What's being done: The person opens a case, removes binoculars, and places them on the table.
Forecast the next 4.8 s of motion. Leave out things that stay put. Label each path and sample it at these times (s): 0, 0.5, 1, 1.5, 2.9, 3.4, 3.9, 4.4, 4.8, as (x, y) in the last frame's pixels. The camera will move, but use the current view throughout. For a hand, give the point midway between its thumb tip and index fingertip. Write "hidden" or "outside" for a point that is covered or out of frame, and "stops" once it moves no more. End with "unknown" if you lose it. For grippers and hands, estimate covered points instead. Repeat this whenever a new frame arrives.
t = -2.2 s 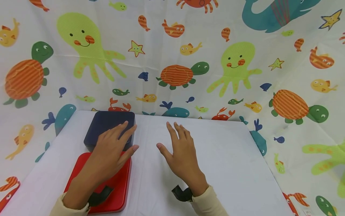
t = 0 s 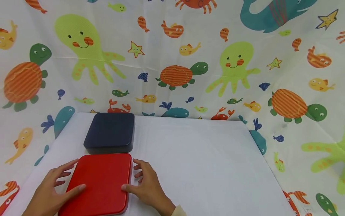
red square tin lid: (99, 184) (99, 183) (98, 183) (96, 181) (139, 178) (155, 177) (168, 175) (174, 176) (174, 180)
left hand: (76, 173) (74, 177) (73, 177) (68, 174) (116, 166) (132, 164) (146, 163) (153, 165) (153, 169)
right hand: (123, 173) (122, 173) (122, 172) (122, 170) (162, 168) (176, 168) (188, 168) (193, 170) (192, 173)

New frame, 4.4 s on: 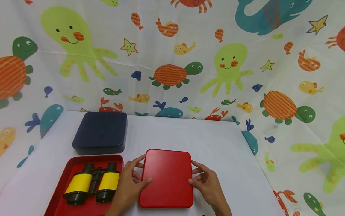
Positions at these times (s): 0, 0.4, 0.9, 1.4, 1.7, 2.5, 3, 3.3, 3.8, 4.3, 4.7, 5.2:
left hand: (146, 167) (146, 171) (146, 172) (146, 174) (146, 175) (152, 182) (114, 172) (94, 170) (84, 171) (83, 173) (85, 176) (80, 180)
right hand: (187, 171) (185, 174) (184, 175) (183, 175) (183, 175) (158, 166) (132, 167) (117, 168) (103, 171) (97, 174) (93, 180) (94, 180)

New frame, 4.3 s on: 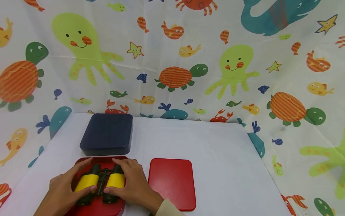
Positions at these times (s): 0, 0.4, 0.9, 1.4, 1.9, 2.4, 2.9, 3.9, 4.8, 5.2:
yellow and black binoculars: (101, 182) (101, 183) (99, 183) (98, 184) (98, 184) (99, 184) (99, 184) (96, 178) (133, 169) (150, 171)
left hand: (90, 174) (92, 177) (88, 180) (85, 187) (81, 191) (83, 189) (82, 191) (76, 187) (116, 177) (136, 176)
right hand: (104, 175) (100, 180) (101, 181) (101, 183) (102, 184) (104, 184) (107, 183) (106, 176) (143, 171) (161, 174)

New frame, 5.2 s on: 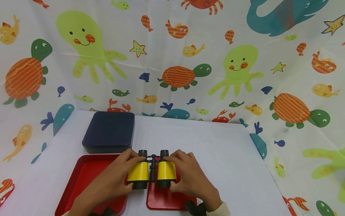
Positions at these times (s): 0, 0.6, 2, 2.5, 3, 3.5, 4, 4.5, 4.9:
yellow and black binoculars: (153, 170) (173, 173) (211, 177) (221, 180) (226, 181) stops
left hand: (138, 175) (158, 177) (199, 180) (211, 182) (217, 182) (213, 178) (186, 167) (153, 163) (141, 162)
right hand: (163, 174) (182, 177) (220, 181) (230, 186) (235, 185) (232, 180) (203, 163) (182, 156) (164, 151)

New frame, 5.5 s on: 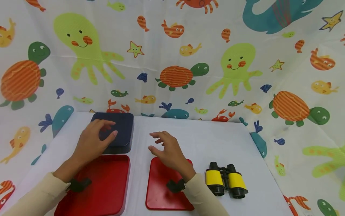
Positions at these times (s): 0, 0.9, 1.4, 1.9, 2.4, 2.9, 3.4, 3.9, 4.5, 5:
dark blue square tin lid: (110, 128) (110, 128) (109, 129) (109, 129) (108, 129) (108, 128) (113, 126) (129, 127) (146, 128) (155, 129)
left hand: (112, 130) (92, 125) (89, 126) (91, 128) (91, 129) (90, 129) (93, 125) (108, 126) (126, 126) (136, 128)
right hand: (146, 142) (129, 128) (125, 127) (123, 129) (123, 130) (124, 129) (131, 127) (145, 128) (161, 129) (169, 130)

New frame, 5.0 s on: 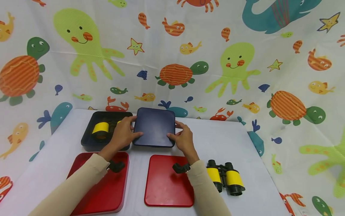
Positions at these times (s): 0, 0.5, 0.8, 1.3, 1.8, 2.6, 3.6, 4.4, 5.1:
dark blue square tin lid: (155, 127) (160, 129) (162, 132) (164, 134) stops
left hand: (135, 125) (142, 127) (144, 129) (146, 132) (147, 133) (144, 126) (100, 116) (101, 125) (100, 128)
right hand: (168, 128) (173, 130) (175, 132) (175, 134) (175, 135) (163, 126) (124, 122) (113, 125) (113, 127)

